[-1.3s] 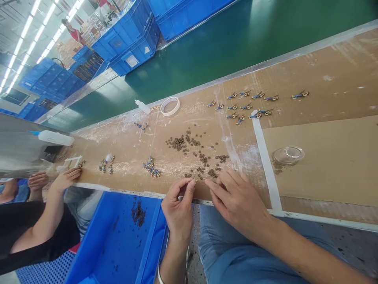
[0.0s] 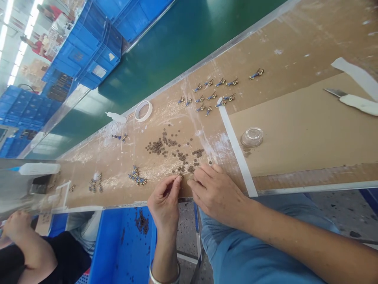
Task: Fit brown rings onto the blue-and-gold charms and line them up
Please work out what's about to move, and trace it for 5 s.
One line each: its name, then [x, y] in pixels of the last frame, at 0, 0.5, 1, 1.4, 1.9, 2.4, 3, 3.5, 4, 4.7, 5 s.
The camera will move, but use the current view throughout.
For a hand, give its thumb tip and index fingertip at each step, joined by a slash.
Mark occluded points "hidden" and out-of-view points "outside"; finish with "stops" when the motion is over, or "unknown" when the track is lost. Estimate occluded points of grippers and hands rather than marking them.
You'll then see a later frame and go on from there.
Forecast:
blue-and-gold charm: [185, 180] [185, 179] [186, 178] [187, 179] [183, 179] [180, 202] [189, 223] [189, 229] [187, 215] [188, 216] [194, 225]
left hand: [180, 178]/[178, 176] [181, 179]/[182, 177] [182, 176]/[184, 175] [183, 178]/[184, 178] [178, 179]/[177, 178] [178, 211]/[175, 210] [184, 242]/[191, 238] [185, 245]/[189, 240] [185, 225]/[184, 226] [183, 226]/[184, 228] [186, 237]/[193, 241]
right hand: [194, 187]/[196, 189] [194, 187]/[196, 190] [194, 187]/[195, 188] [194, 186]/[195, 186] [194, 184]/[194, 188] [189, 200]/[179, 206] [193, 217]/[185, 224] [197, 226]/[185, 235] [191, 214]/[186, 219] [195, 218]/[188, 218] [199, 225]/[190, 227]

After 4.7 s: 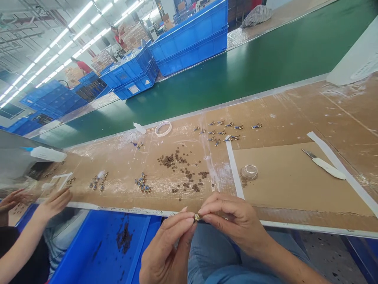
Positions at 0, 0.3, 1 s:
blue-and-gold charm: [197, 217] [202, 224] [195, 214]
left hand: [189, 227]/[195, 223] [191, 236]/[201, 233] [191, 210]/[192, 212]
right hand: [204, 217]/[197, 218] [207, 222]/[200, 223] [207, 209]/[198, 213]

